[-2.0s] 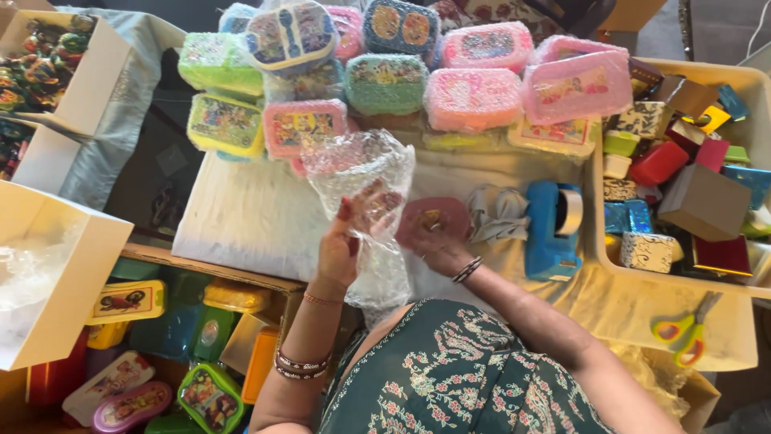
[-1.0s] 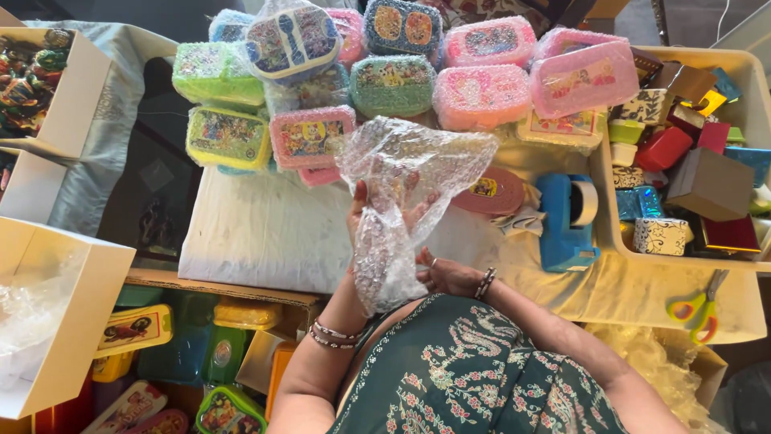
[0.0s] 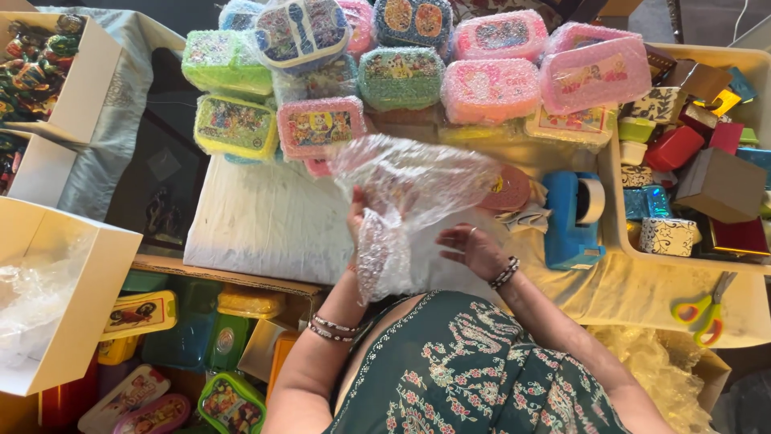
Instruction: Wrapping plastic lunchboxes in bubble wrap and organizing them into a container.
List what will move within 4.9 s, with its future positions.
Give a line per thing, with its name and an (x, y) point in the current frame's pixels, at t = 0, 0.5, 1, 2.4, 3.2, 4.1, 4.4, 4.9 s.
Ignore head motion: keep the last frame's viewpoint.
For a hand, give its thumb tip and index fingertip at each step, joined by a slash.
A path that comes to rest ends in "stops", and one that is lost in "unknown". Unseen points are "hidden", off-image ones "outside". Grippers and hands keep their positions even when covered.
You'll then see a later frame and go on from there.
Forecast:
red oval lunchbox: (496, 188) (496, 188) (496, 188) (496, 188) (496, 188) (489, 177) (491, 181) (536, 177)
clear bubble wrap sheet: (404, 199) (427, 216) (415, 194) (434, 220) (435, 204) (430, 208) stops
left hand: (354, 187)/(379, 169) (399, 193)/(433, 175) (338, 193)/(358, 177) (413, 272)/(405, 242) (432, 239)/(438, 211) (435, 247)/(438, 219) (436, 248)/(438, 219) (454, 269)/(458, 229)
right hand: (465, 227)/(453, 231) (431, 260)/(417, 249) (469, 221)/(462, 217) (523, 194)/(518, 181) (452, 284)/(436, 241) (506, 173)/(505, 159) (501, 190)/(512, 159) (540, 199)/(573, 175)

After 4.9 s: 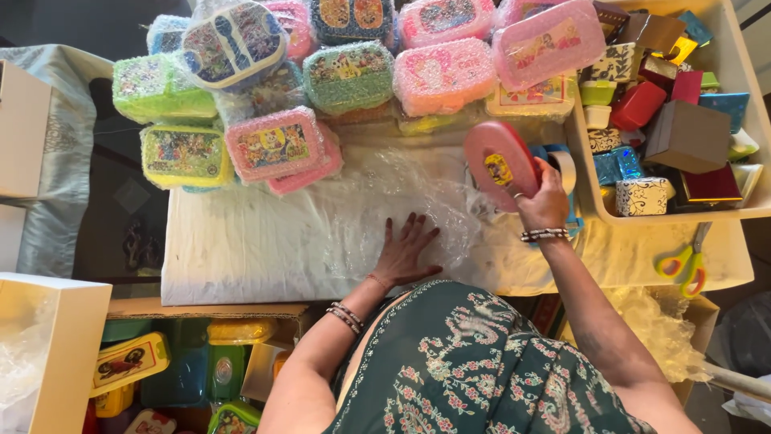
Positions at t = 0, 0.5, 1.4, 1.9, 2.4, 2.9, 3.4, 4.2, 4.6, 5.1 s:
red oval lunchbox: (502, 165) (436, 207) (440, 181) (419, 236) (421, 238) (428, 219) stops
clear bubble wrap sheet: (404, 215) (409, 214) (415, 223) (421, 227) (426, 228) (431, 216) (427, 217) (424, 220) (430, 212) (430, 212)
left hand: (439, 270)/(436, 228) (452, 254)/(449, 219) (473, 266)/(467, 237) (428, 244)/(424, 236) (423, 262)/(420, 223) (426, 244)/(420, 209) (425, 243)/(420, 215) (375, 177)/(373, 173) (438, 231)/(429, 201) (442, 236)/(428, 197)
right hand: (510, 186)/(538, 158) (450, 225)/(466, 195) (450, 204)/(472, 175) (441, 271)/(436, 241) (477, 226)/(501, 215) (494, 199)/(499, 186) (430, 242)/(422, 210) (435, 242)/(428, 217) (440, 240)/(432, 221) (483, 154)/(493, 141)

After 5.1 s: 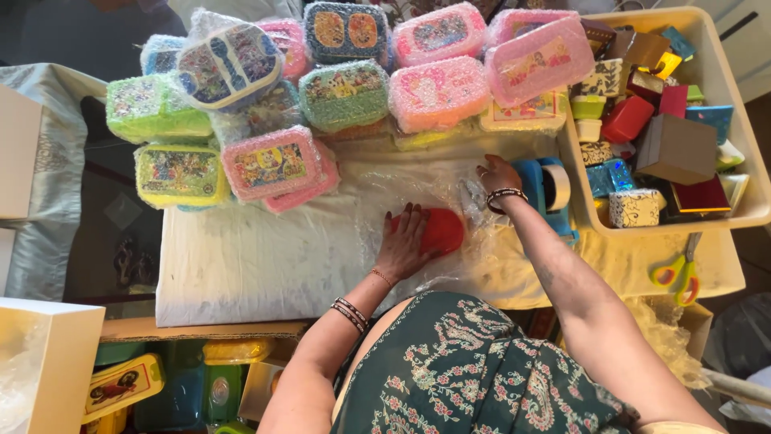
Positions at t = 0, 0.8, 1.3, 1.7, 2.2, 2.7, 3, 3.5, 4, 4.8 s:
clear bubble wrap sheet: (425, 224) (425, 224) (425, 224) (425, 224) (436, 234) (437, 227) (433, 225) (429, 222) (440, 219) (448, 222)
left hand: (438, 251)/(423, 212) (438, 253)/(426, 210) (438, 251)/(423, 212) (439, 252)/(424, 212) (433, 250)/(425, 214) (426, 245)/(427, 213) (416, 239)/(418, 229) (369, 240)/(369, 236) (417, 261)/(419, 226) (421, 234)/(414, 231)
right hand: (478, 168)/(487, 155) (419, 205)/(411, 186) (462, 196)/(465, 179) (492, 248)/(513, 245) (490, 247)/(483, 254) (456, 256)/(447, 247) (445, 257)/(443, 237) (447, 257)/(447, 239) (468, 219)/(485, 194) (503, 236)/(510, 234)

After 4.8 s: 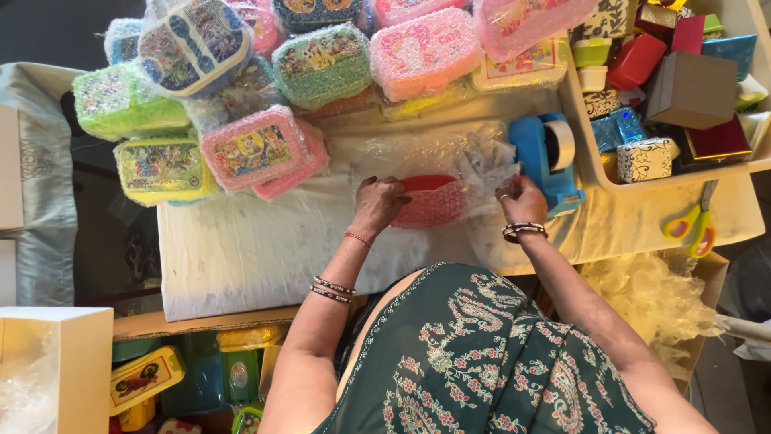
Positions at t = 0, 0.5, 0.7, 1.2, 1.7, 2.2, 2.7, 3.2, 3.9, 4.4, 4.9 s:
clear bubble wrap sheet: (434, 183) (426, 183) (427, 183) (431, 188) (424, 192) (426, 195) (432, 199) (420, 201) (429, 201) stops
left hand: (408, 199)/(401, 196) (405, 192)/(400, 187) (403, 172)/(405, 152) (416, 176)/(416, 173) (419, 214)/(420, 195) (424, 221)/(424, 196) (424, 222)/(424, 198) (384, 232)/(388, 204) (425, 215)/(423, 188) (423, 215)/(423, 190) (424, 215)/(426, 194)
right hand: (495, 194)/(501, 191) (435, 219)/(429, 200) (435, 220)/(428, 200) (436, 220)/(427, 200) (433, 219)/(428, 198) (443, 190)/(422, 166) (484, 202)/(481, 197) (442, 216)/(433, 194) (442, 219)/(436, 192) (509, 215)/(507, 205) (503, 180)/(497, 177)

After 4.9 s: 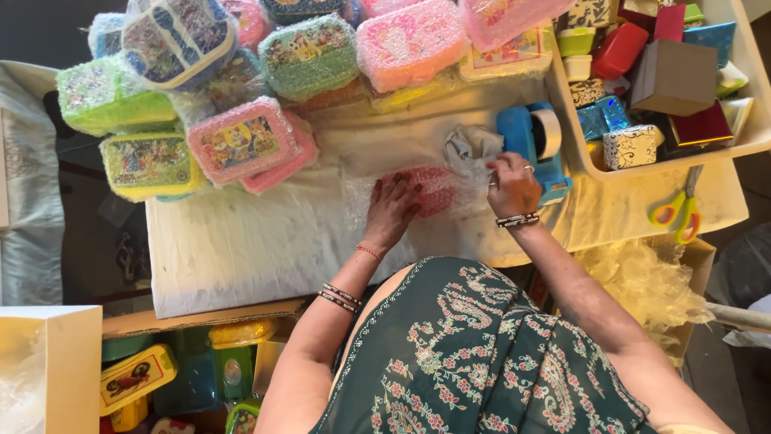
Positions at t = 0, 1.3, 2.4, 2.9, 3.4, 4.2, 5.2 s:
piece of clear tape: hidden (554, 160) (551, 187) (555, 184) (560, 198) (420, 185) hidden
right hand: (496, 172)/(490, 169) (555, 162)/(559, 172) (556, 193)/(556, 201) (553, 185)/(552, 192) (563, 202)/(561, 200) (423, 188)/(423, 186) (433, 209)/(438, 207)

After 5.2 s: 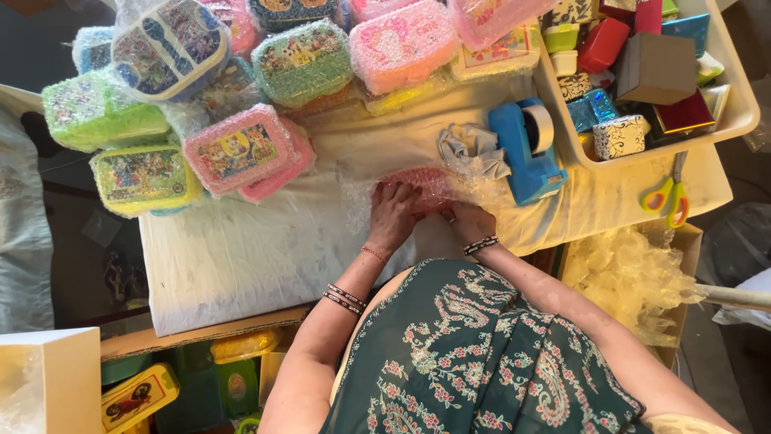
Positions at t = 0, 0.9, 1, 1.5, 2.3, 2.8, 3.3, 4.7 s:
red oval lunchbox: (413, 193) (420, 194) (420, 192) (415, 167) (410, 181) (414, 182) (409, 186) (416, 183)
clear bubble wrap sheet: (422, 193) (429, 192) (430, 189) (425, 160) (416, 177) (421, 175) (416, 178) (424, 176)
left hand: (423, 217)/(420, 191) (411, 227)/(387, 182) (411, 226)/(385, 183) (420, 199)/(380, 162) (363, 238)/(372, 233) (396, 219)/(393, 183) (381, 217)/(376, 193) (413, 227)/(408, 186)
right hand: (444, 213)/(449, 210) (446, 223)/(450, 209) (445, 223)/(449, 207) (457, 195)/(462, 179) (430, 228)/(414, 199) (430, 233)/(412, 199) (429, 232)/(414, 201) (443, 208)/(433, 188)

